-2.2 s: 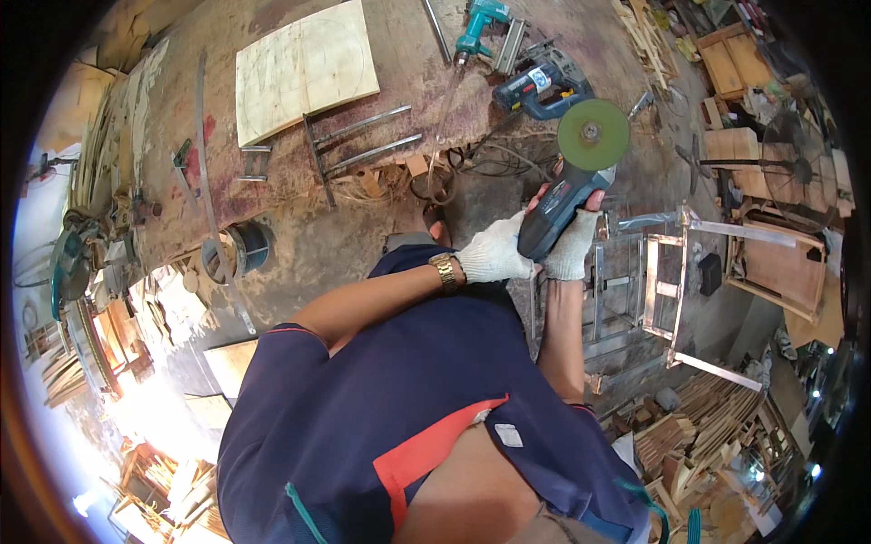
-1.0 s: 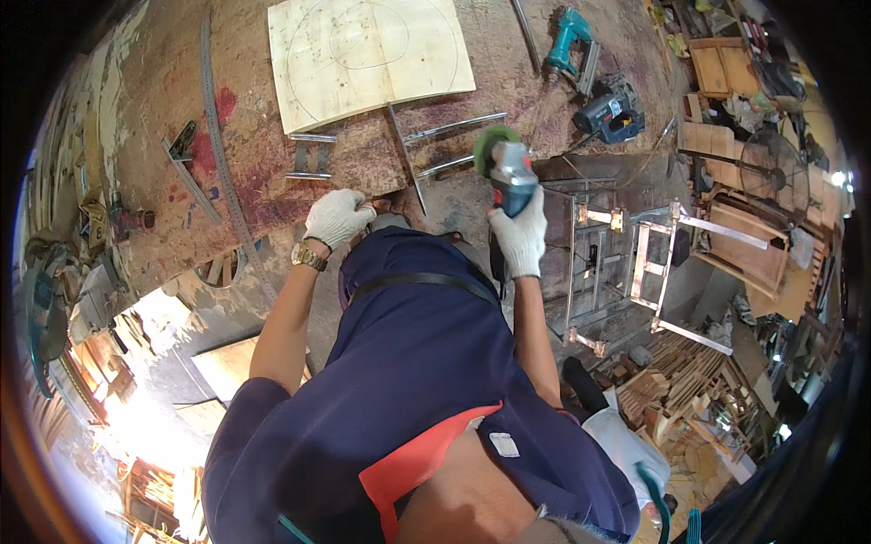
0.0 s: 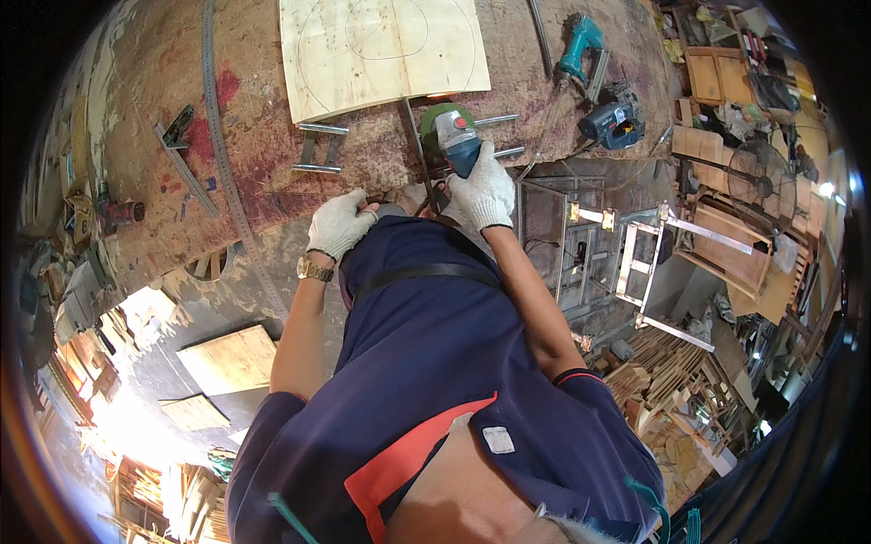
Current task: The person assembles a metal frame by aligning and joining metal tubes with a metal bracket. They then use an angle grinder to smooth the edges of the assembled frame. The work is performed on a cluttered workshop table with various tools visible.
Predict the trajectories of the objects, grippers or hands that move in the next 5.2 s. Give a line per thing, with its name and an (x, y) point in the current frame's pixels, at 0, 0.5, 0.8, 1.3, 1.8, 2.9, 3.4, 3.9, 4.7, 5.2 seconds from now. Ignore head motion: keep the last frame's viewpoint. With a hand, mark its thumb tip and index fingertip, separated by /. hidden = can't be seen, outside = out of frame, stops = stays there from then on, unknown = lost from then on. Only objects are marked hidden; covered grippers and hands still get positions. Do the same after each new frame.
angle grinder with green disc: (459, 144) (477, 144) (466, 148) (462, 149) (544, 161) (580, 246) (551, 212) (519, 181) (514, 166) (548, 167)
left hand: (376, 208)/(358, 210) (374, 209)/(357, 210) (377, 208)/(359, 210) (376, 214)/(360, 215) (389, 214)/(376, 220) (486, 154)/(478, 148) (475, 171)/(472, 166) (467, 176)/(463, 162) (461, 178)/(459, 165) (466, 176)/(467, 160)
right hand: (458, 178)/(484, 153) (468, 176)/(498, 153) (463, 185)/(489, 157) (460, 185)/(485, 157) (524, 186)/(558, 172) (552, 255)/(597, 256) (525, 232)/(563, 198) (503, 210)/(515, 165) (506, 199)/(502, 154) (553, 196)/(534, 163)

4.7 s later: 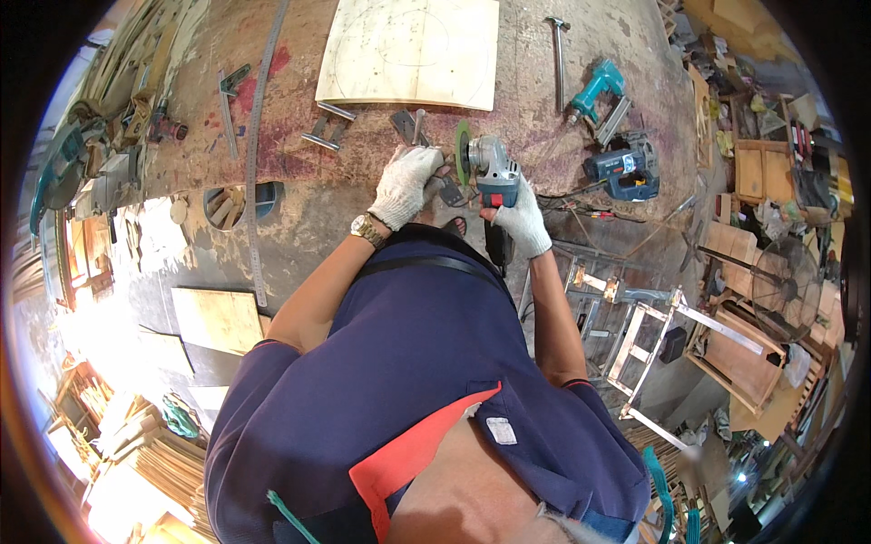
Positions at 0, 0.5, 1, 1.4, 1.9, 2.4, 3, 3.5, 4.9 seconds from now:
angle grinder with green disc: (497, 184) (526, 185) (532, 180) (528, 188) (516, 207) (526, 195) (543, 140) (524, 110) (554, 217)
right hand: (480, 213)/(489, 172) (524, 214)/(515, 181) (537, 208)/(517, 177) (530, 213)/(513, 181) (512, 237)/(505, 205) (525, 220)/(510, 186) (557, 166)/(529, 137) (549, 120)/(510, 109) (533, 232)/(545, 205)

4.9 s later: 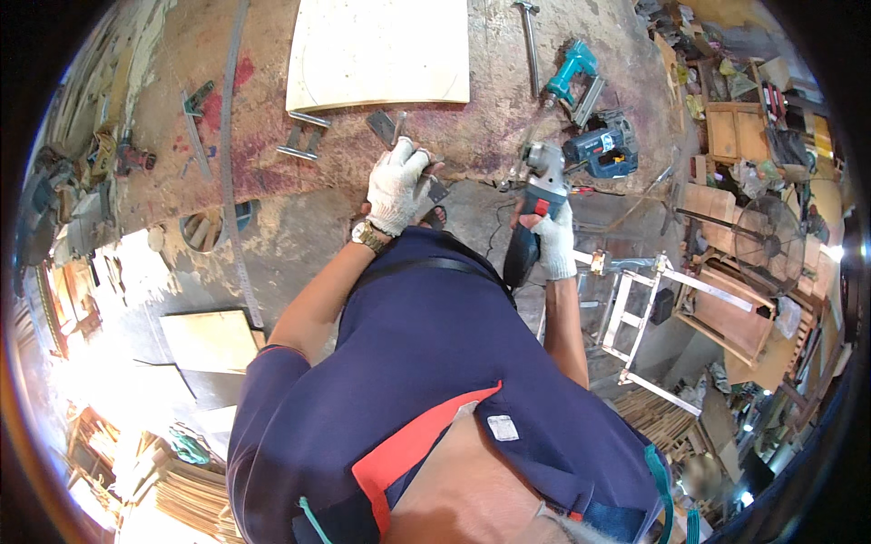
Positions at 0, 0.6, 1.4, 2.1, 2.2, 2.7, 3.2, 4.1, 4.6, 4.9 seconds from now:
angle grinder with green disc: (540, 204) (551, 210) (550, 229) (501, 234) (503, 236) (492, 239) (497, 251) (504, 241) (502, 244) (496, 246)
metal bracket with two long rods: (397, 140) (342, 129) (369, 154) (379, 155) (379, 155) (377, 152) (376, 151) (374, 165) (376, 163) (375, 154)
left hand: (432, 166)/(429, 156) (326, 95)/(332, 107) (446, 173)/(448, 161) (454, 194)/(449, 187) (454, 196)/(449, 188) (449, 199)/(448, 190) (442, 201)/(445, 192) (432, 214)/(438, 205) (435, 208)/(441, 200) (440, 201)/(441, 194)
right hand: (521, 221)/(531, 193) (532, 225)/(544, 204) (526, 243)/(553, 221) (479, 247)/(519, 233) (478, 248)/(517, 237) (469, 249)/(517, 246) (472, 266)/(519, 259) (490, 262)/(507, 244) (486, 264)/(509, 247) (477, 264)/(507, 251)

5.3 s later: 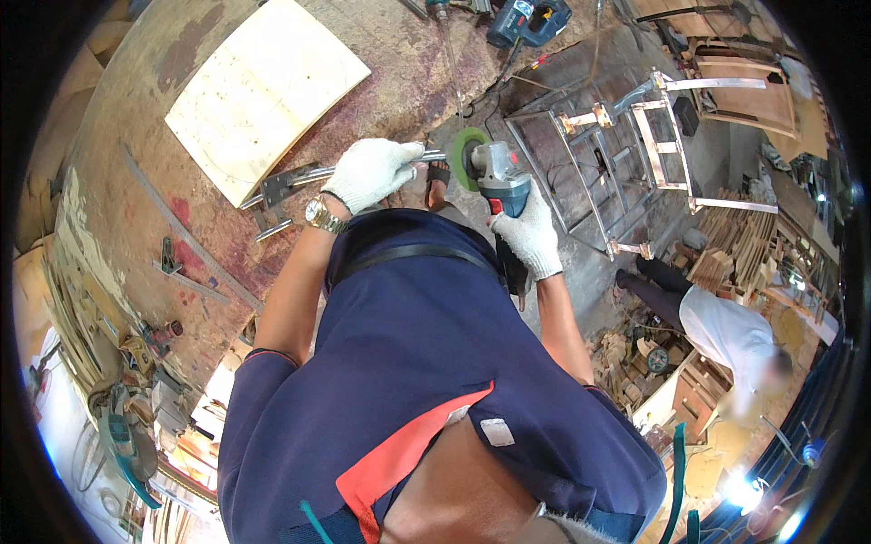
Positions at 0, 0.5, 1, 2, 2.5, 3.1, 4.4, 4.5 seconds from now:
angle grinder with green disc: (501, 186) (495, 179) (492, 185) (493, 197) (490, 185) (510, 199) (477, 176) (474, 175)
metal bracket with two long rods: (321, 174) (324, 164) (322, 153) (325, 123) (329, 118) (340, 118) (292, 148) (292, 149)
left hand: (415, 168)/(412, 160) (415, 164)/(421, 149) (412, 156)/(416, 143) (401, 141)/(413, 130) (401, 139)/(414, 126) (395, 134)/(416, 116) (364, 120)/(360, 116) (366, 121)/(361, 117)
right hand: (481, 207)/(513, 180) (472, 200)/(508, 175) (475, 214)/(514, 179) (468, 224)/(520, 191) (466, 213)/(508, 180) (479, 225)/(531, 193) (484, 202)/(452, 175) (476, 202)/(447, 175)

